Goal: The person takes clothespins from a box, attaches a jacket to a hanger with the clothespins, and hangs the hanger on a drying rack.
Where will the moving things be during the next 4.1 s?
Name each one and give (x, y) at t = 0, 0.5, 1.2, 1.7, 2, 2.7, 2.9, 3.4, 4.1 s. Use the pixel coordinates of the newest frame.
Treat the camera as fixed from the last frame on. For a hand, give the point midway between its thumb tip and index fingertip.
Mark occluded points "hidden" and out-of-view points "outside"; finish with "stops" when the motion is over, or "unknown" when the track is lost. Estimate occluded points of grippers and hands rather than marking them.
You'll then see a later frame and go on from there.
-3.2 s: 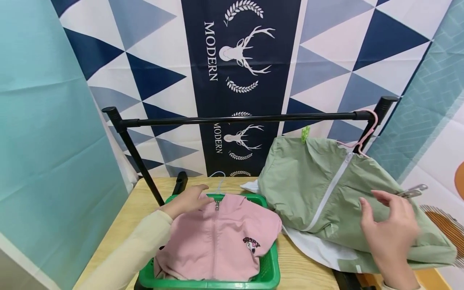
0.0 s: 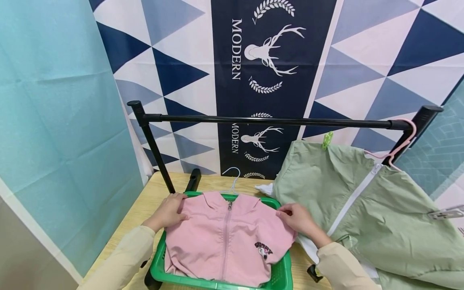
light blue hanger: (233, 188) (233, 185) (232, 181) (230, 181) (229, 183) (226, 191) stops
left hand: (195, 206) (196, 205) (185, 200) (181, 200) (178, 204) (175, 210) stops
right hand: (284, 214) (284, 212) (285, 210) (286, 210) (286, 211) (291, 218) (297, 223) (319, 223) (352, 218)

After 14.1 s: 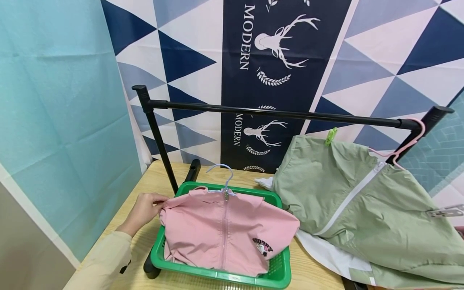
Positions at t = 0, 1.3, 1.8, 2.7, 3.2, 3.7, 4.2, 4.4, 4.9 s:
blue clothespin: hidden hidden (419, 176) (357, 172) (337, 173) (319, 179) (291, 190) (278, 193) (248, 196)

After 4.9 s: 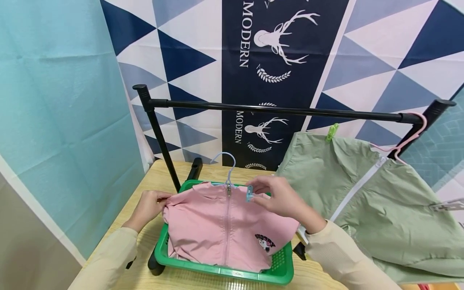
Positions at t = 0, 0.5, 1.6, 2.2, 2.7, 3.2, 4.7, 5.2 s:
blue clothespin: (249, 193) (221, 192) (190, 184) stops
right hand: (255, 193) (227, 192) (195, 180) (196, 183) (194, 180) (198, 181) (229, 203) (247, 206)

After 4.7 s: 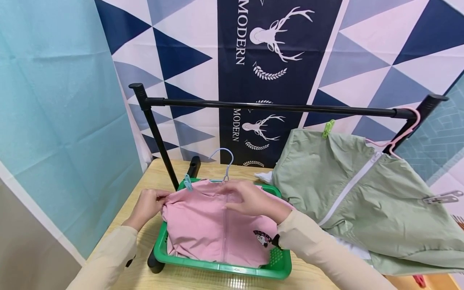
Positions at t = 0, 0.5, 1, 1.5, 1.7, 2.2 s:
right hand: (227, 200) (245, 203) (268, 203) (291, 207) (303, 208) (333, 207)

